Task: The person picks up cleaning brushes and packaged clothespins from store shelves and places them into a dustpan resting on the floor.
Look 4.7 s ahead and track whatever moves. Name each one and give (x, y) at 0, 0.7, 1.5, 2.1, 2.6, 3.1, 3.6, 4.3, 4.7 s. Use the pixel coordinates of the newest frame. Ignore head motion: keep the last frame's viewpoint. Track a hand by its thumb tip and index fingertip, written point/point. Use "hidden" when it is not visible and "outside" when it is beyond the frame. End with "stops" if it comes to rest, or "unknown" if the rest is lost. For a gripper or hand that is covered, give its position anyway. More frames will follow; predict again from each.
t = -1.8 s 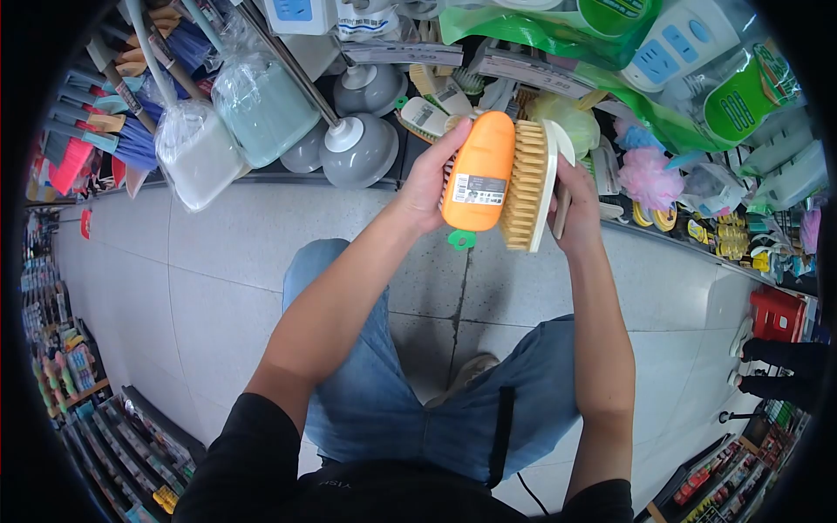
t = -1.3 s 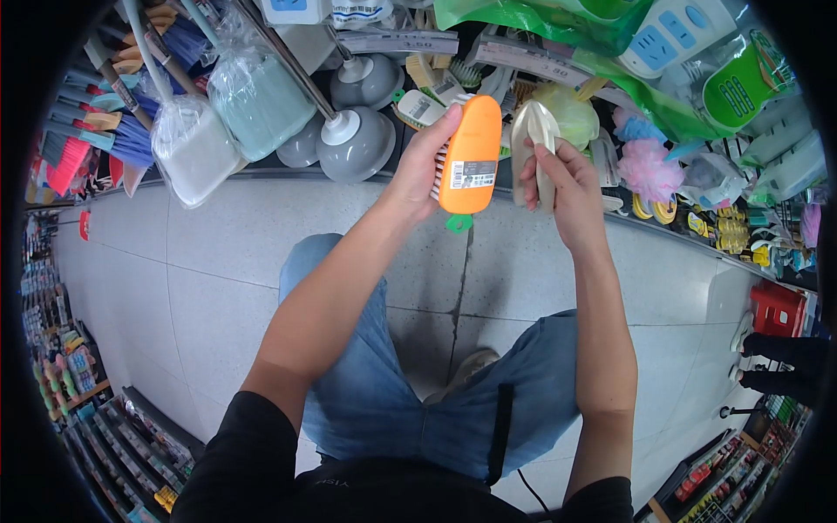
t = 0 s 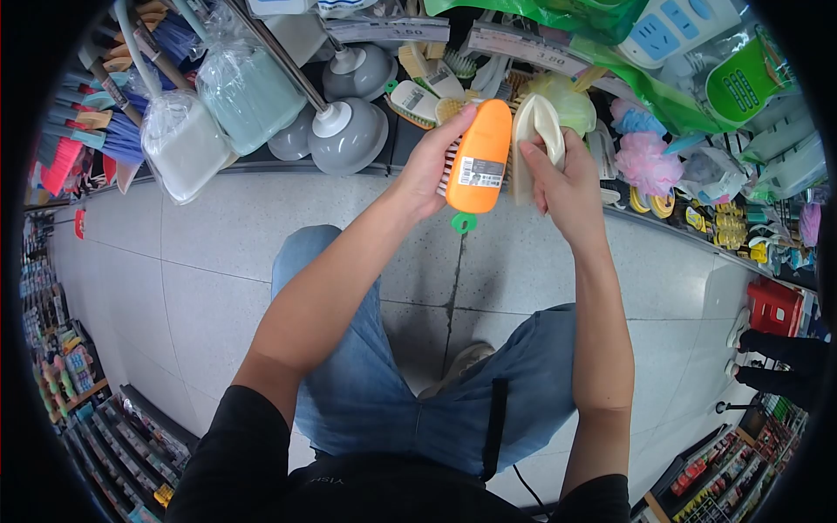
orange carrot-shaped scrub brush: (479, 157) (467, 150) (475, 153) (469, 148) (472, 153) (475, 159) (485, 165) (403, 392) hidden
cream iron-shaped scrub brush with yellow bristles: (536, 148) (533, 157) (545, 154) (543, 141) (547, 149) (534, 169) (529, 172) (447, 400) outside
left hand: (467, 107)/(497, 122) (441, 95)/(486, 113) (450, 97)/(490, 118) (444, 97)/(489, 118) (452, 95)/(495, 122) (454, 98)/(491, 122) (477, 106)/(503, 131) (384, 337)/(417, 363) unknown
right hand: (528, 143)/(535, 143) (570, 126)/(550, 154) (588, 122)/(571, 159) (561, 125)/(552, 153) (551, 142)/(559, 158) (552, 133)/(541, 159) (535, 147)/(533, 167) (443, 366)/(449, 373) unknown

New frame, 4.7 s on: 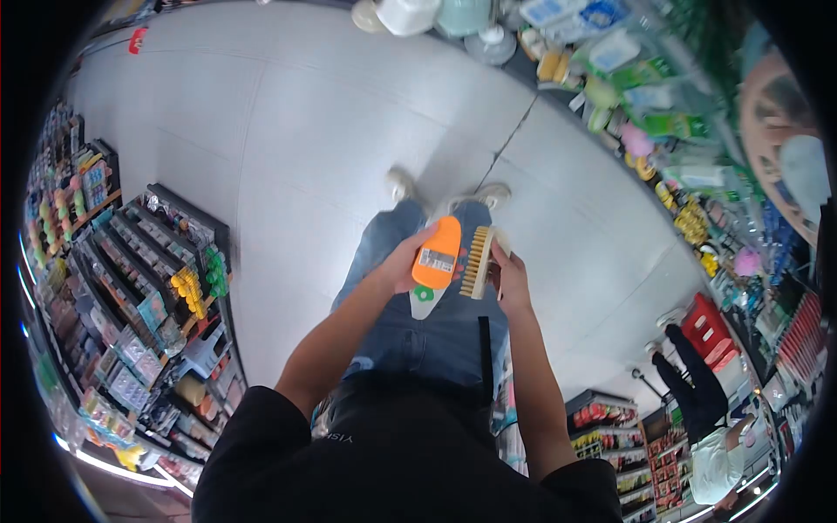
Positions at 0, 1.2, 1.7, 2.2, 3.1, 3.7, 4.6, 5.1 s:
orange carrot-shaped scrub brush: (438, 254) (116, 283) (63, 221) (59, 194) (48, 177) hidden hidden hidden
cream iron-shaped scrub brush with yellow bristles: (483, 261) (173, 170) (120, 103) (103, 106) (63, 139) hidden hidden hidden
left hand: (434, 222)/(460, 238) (105, 287)/(110, 269) (55, 230)/(61, 211) (55, 202)/(59, 188) unknown
right hand: (498, 243)/(486, 245) (120, 225)/(122, 211) (79, 145)/(83, 131) (74, 142)/(76, 132) unknown

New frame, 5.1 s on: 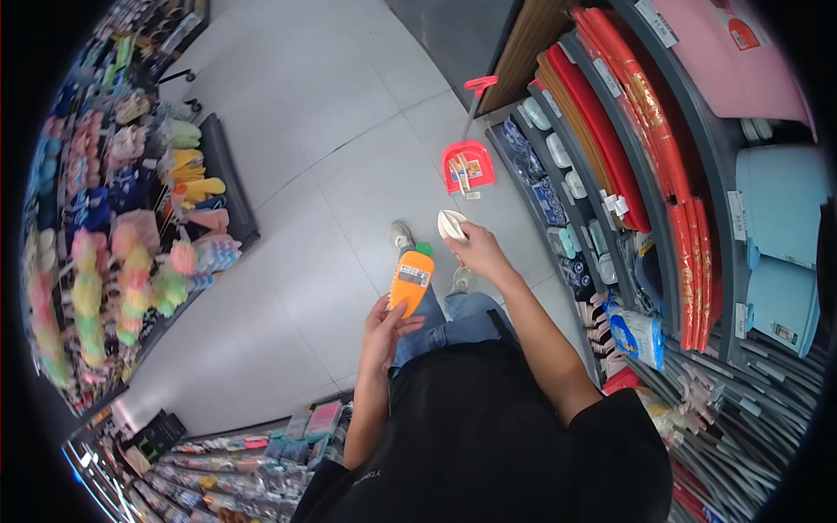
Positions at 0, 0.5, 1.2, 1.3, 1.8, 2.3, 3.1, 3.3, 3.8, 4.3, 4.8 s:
orange carrot-shaped scrub brush: (411, 282) (404, 190) (435, 198) (436, 188) (457, 176) stops
cream iron-shaped scrub brush with yellow bristles: (452, 228) (468, 197) (476, 164) stops
left hand: (400, 304)/(404, 294) (401, 191)/(399, 196) (435, 200)/(433, 205) (436, 190)/(435, 195) (436, 202)/(431, 207) (439, 225)/(435, 227) (393, 223)/(394, 222) (364, 230)/(366, 229) (382, 231)/(389, 224) (422, 284)/(415, 281) (499, 380)/(497, 377)
right hand: (449, 240)/(456, 239) (458, 190)/(463, 192) (471, 164)/(478, 163) (464, 169)/(468, 175) (451, 173)/(454, 172) (461, 196)/(465, 196) (532, 228)/(531, 229) (526, 274)/(525, 273) (482, 375)/(482, 373) (481, 421)/(478, 419) (435, 434)/(433, 431)

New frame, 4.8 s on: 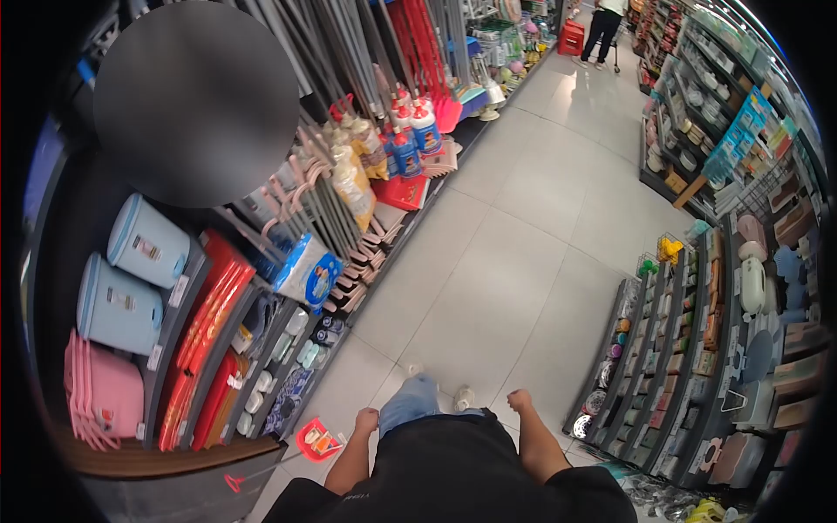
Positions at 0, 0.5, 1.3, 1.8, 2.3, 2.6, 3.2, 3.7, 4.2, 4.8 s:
left hand: (375, 414)/(379, 413) (401, 335)/(400, 336) (474, 190)/(471, 195) (509, 170)/(509, 175) (518, 124)/(515, 127) (530, 90)/(532, 92) (517, 106)/(512, 108) (526, 82)/(525, 87) (522, 84)/(522, 85) (535, 69)/(535, 71)
right hand: (509, 396)/(509, 398) (540, 340)/(540, 341) (579, 258)/(577, 261) (605, 176)/(604, 180) (611, 164)/(610, 168) (600, 134)/(600, 138) (594, 134)/(594, 138) (586, 96)/(586, 99) (579, 77)/(580, 81) (553, 58)/(555, 60)

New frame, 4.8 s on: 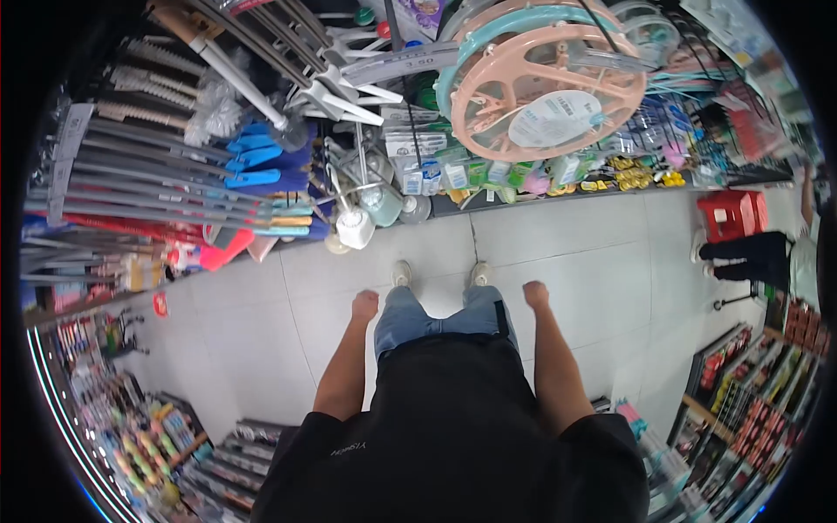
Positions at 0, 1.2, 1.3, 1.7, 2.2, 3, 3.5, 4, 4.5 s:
white long-handled shoe brush with gray bristles: hidden hidden hidden hidden hidden (465, 220) (414, 337) (360, 448) (352, 489)
white long-handled shoe brush with gray bristles: hidden hidden hidden hidden hidden (462, 219) (409, 333) (356, 444) (341, 481)
left hand: (377, 299)/(377, 300) (467, 377)/(470, 379) (478, 370)/(482, 374) (490, 351)/(498, 360) (494, 347)/(501, 356) (488, 349)/(496, 357) (434, 340)/(440, 333) (354, 451)/(351, 436) (351, 485)/(352, 473)
right hand: (524, 287)/(527, 291) (465, 231)/(474, 221) (464, 220)/(475, 208) (451, 186)/(466, 180) (462, 168)/(466, 167) (465, 217)/(468, 215) (413, 314)/(412, 316) (366, 426)/(361, 424) (371, 453)/(362, 438)

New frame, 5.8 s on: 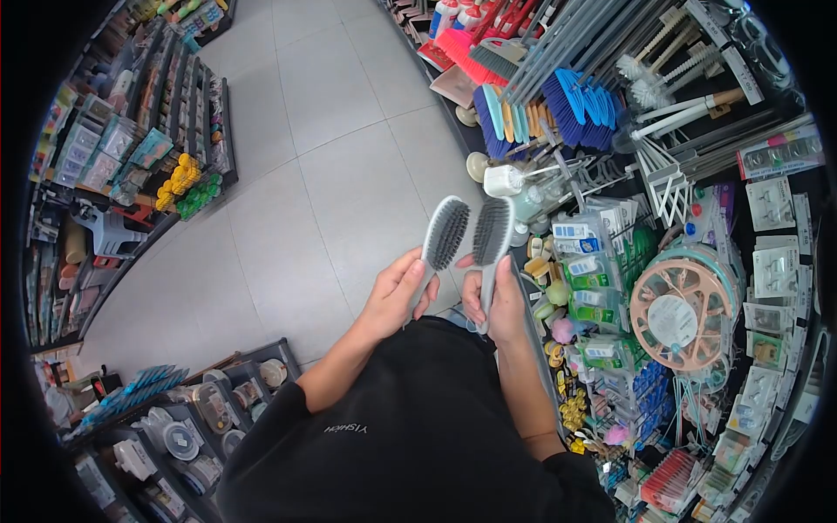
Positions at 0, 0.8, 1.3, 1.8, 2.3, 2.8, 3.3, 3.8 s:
white long-handled shoe brush with gray bristles: (435, 254) (439, 254) (442, 257) (439, 250) (428, 241) (439, 252) (398, 257) (379, 256)
white long-handled shoe brush with gray bristles: (490, 258) (483, 269) (485, 277) (502, 266) (499, 270) (483, 261) (497, 266) (462, 256)
left hand: (425, 265)/(442, 249) (422, 271)/(444, 250) (428, 277)/(445, 249) (421, 269)/(445, 249) (414, 264)/(430, 245) (439, 278)/(430, 233) (404, 252)/(434, 242) (380, 244)/(416, 246)
right hand: (508, 256)/(460, 270) (484, 282)/(460, 277) (481, 290)/(461, 283) (490, 278)/(473, 276) (482, 283)/(469, 295) (457, 282)/(456, 289) (487, 264)/(475, 249) (460, 260)/(447, 241)

